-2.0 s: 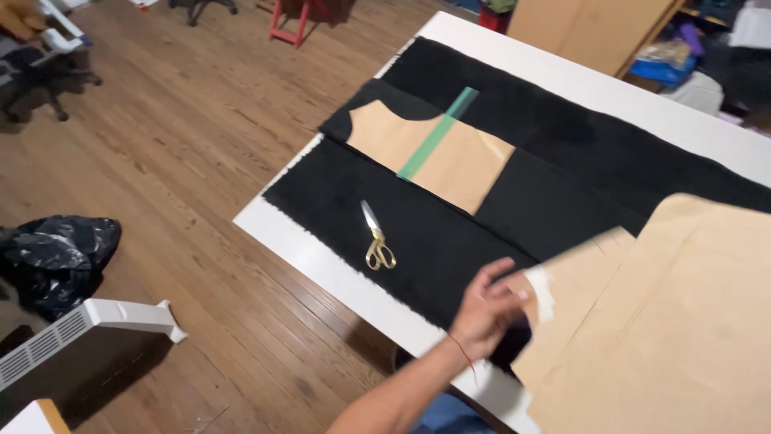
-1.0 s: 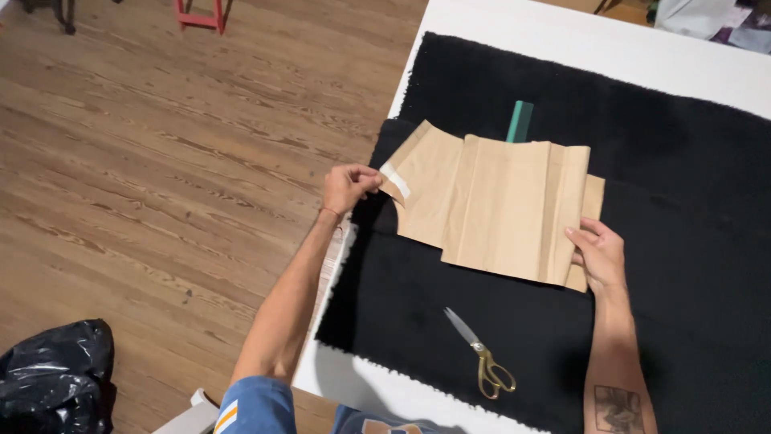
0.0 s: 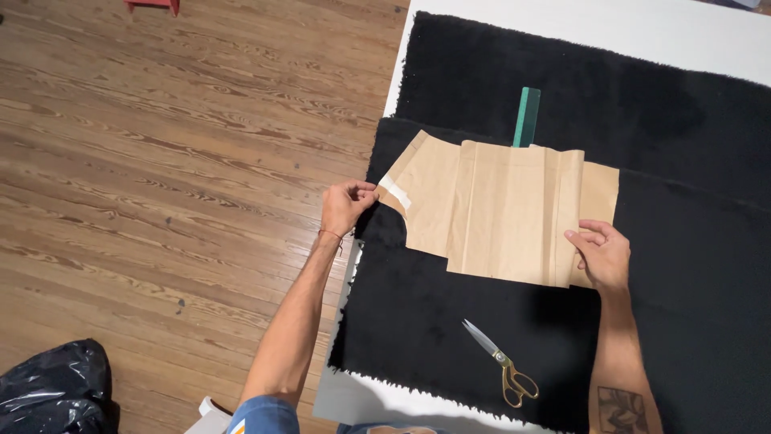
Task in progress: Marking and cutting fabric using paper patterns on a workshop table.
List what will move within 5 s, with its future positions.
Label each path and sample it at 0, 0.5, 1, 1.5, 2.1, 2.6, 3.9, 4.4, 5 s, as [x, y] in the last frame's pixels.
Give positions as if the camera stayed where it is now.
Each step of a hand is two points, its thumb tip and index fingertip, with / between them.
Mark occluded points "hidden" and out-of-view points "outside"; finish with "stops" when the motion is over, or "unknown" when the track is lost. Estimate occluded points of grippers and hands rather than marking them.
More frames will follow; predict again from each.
gold-handled scissors: [502, 360] [502, 360] [502, 360] [502, 360] [502, 360] [508, 359] [513, 364] [498, 352] [409, 294]
left hand: [375, 194]/[371, 187] [375, 199]/[372, 192] [374, 190]/[371, 182] [374, 201]/[370, 196] [378, 203]/[372, 193] [408, 243]/[404, 219] [416, 257]/[412, 226] [404, 257]/[405, 241] [402, 260]/[403, 246]
right hand: [568, 233]/[577, 224] [569, 233]/[579, 223] [567, 231]/[578, 221] [566, 230]/[580, 220] [529, 344]/[535, 331] [516, 393]/[523, 367] [527, 399]/[535, 371] [487, 386]/[486, 372] [424, 308]/[412, 334]

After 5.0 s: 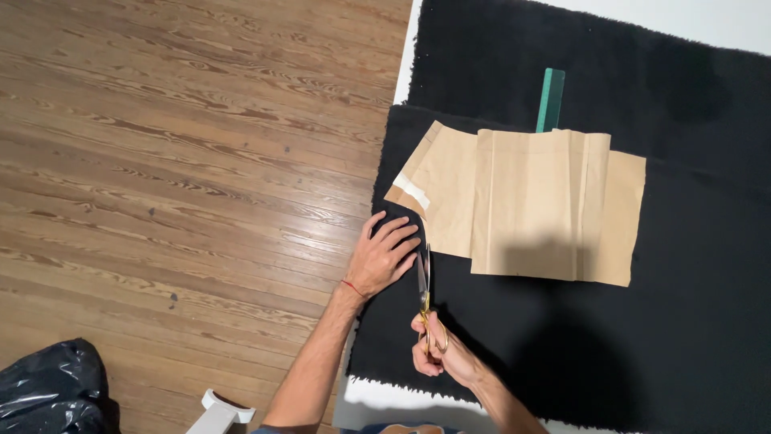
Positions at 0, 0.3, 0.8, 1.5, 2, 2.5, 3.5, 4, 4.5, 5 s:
gold-handled scissors: [425, 301] [424, 301] [421, 285] [420, 281] [423, 280] [428, 275] [506, 335] hidden hidden hidden
left hand: [414, 257]/[416, 243] [412, 254]/[416, 242] [414, 255]/[418, 243] [414, 254]/[416, 243] [414, 255]/[416, 244] [414, 257]/[417, 247] [427, 260]/[430, 250] unknown
right hand: [437, 311]/[422, 335] [435, 313]/[420, 337] [417, 300]/[410, 318] [414, 299]/[411, 314] [418, 298]/[415, 311] [429, 293]/[424, 308] [509, 361]/[519, 326] outside outside outside

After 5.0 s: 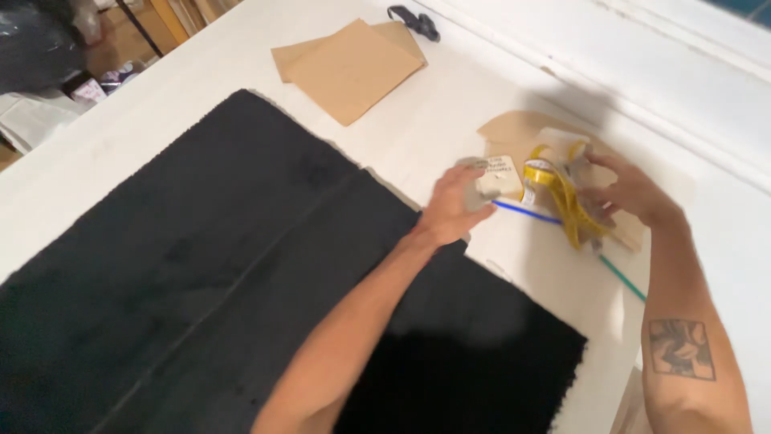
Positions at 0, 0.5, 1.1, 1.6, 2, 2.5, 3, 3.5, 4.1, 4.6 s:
square cream pattern weight with writing: [498, 177] [489, 172] outside outside outside outside outside outside outside outside
square cream pattern weight with brown spot: [619, 225] [594, 195] [531, 189] [408, 313] outside outside outside outside outside outside
yellow measuring tape: [561, 193] [555, 194] [501, 195] hidden hidden hidden hidden hidden hidden hidden
left hand: [490, 209]/[480, 173] [487, 199]/[478, 149] outside/[299, 392] outside outside outside outside outside outside outside
right hand: [585, 190]/[589, 157] [573, 192]/[589, 164] [516, 181]/[533, 178] unknown

